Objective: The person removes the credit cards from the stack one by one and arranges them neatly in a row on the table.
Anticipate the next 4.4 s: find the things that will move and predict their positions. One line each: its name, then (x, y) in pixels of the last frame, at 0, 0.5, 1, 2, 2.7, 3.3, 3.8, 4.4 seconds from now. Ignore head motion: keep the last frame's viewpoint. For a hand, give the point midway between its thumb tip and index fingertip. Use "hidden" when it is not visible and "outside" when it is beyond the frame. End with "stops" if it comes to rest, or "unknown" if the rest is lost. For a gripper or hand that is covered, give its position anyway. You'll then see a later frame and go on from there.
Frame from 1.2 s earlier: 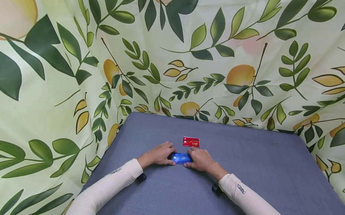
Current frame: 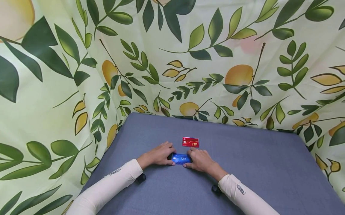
left hand: (177, 160) (179, 159) (182, 154) (185, 146) stops
right hand: (187, 162) (187, 160) (190, 158) (196, 151) (197, 146) stops

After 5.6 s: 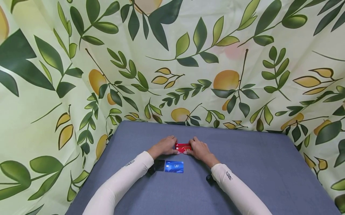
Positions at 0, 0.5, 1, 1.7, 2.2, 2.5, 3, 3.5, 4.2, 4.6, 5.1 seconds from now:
left hand: (179, 150) (179, 150) (180, 149) (180, 149) (180, 149) (180, 150) (180, 151) (180, 152) (182, 154) (183, 155) (183, 156)
right hand: (189, 150) (189, 150) (189, 150) (189, 150) (190, 150) (190, 150) (190, 151) (190, 152) (191, 154) (192, 155) (193, 157)

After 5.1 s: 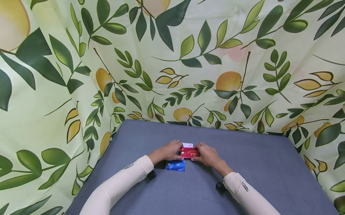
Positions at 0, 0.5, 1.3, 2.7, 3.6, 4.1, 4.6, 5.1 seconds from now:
red VIP card: (189, 152) (190, 153) (191, 155) (193, 158) (195, 160) (195, 161) stops
left hand: (185, 155) (186, 156) (187, 157) (189, 160) (190, 163) (191, 164) stops
right hand: (195, 156) (196, 156) (197, 158) (199, 161) (201, 164) (201, 165) stops

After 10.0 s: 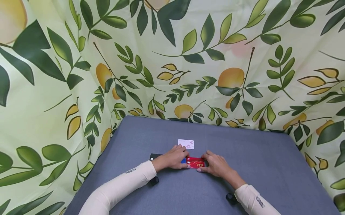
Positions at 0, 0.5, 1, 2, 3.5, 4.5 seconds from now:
left hand: (191, 164) (188, 160) (183, 153) (181, 146) stops
right hand: (202, 166) (201, 162) (196, 155) (193, 148) stops

